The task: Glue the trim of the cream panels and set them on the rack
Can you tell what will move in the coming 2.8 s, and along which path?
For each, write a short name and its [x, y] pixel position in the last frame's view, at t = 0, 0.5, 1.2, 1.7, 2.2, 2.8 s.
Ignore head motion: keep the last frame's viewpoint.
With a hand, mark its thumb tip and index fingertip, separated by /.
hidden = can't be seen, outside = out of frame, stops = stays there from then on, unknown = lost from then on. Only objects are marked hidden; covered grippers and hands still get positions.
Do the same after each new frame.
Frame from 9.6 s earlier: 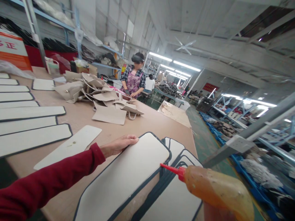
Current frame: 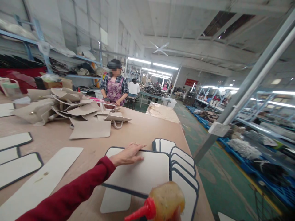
cream panel with dark trim: [136, 172] [119, 178] [108, 198] [99, 217] [101, 212] [98, 212]
glue squeeze bottle with red nozzle: hidden hidden [218, 192] [219, 197] [220, 203] [221, 220]
left hand: [143, 159]/[147, 147] [132, 162]/[137, 155] unknown

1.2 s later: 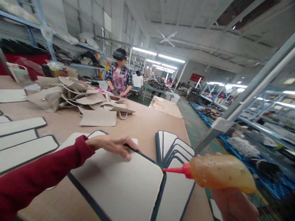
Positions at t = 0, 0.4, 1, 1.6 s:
cream panel with dark trim: [123, 172] [118, 183] [118, 181] [116, 180]
glue squeeze bottle with red nozzle: [218, 173] [218, 177] [218, 181] [219, 192]
right hand: [237, 182]/[220, 158] [238, 186]/[223, 161] [237, 194]/[218, 165] [239, 198]/[217, 166]

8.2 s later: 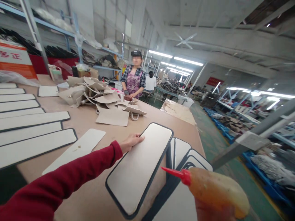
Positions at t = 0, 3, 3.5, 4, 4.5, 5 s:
cream panel with dark trim: [141, 166] [143, 167] [142, 164] [143, 165] [142, 169] [131, 172]
glue squeeze bottle with red nozzle: hidden [201, 170] [176, 180] [185, 178] [194, 175] [206, 188]
left hand: [150, 138]/[148, 139] [145, 147]/[154, 138] [144, 146]/[154, 138] [145, 146]/[154, 137] [144, 147]/[153, 138] [136, 149]/[143, 140]

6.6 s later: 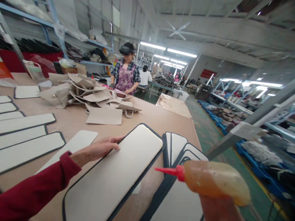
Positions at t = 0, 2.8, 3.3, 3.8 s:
cream panel with dark trim: [115, 174] [135, 168] [134, 164] [137, 176]
left hand: [121, 151]/[132, 139] [133, 143]/[139, 134] [133, 140]/[138, 132] [139, 148]/[145, 137]

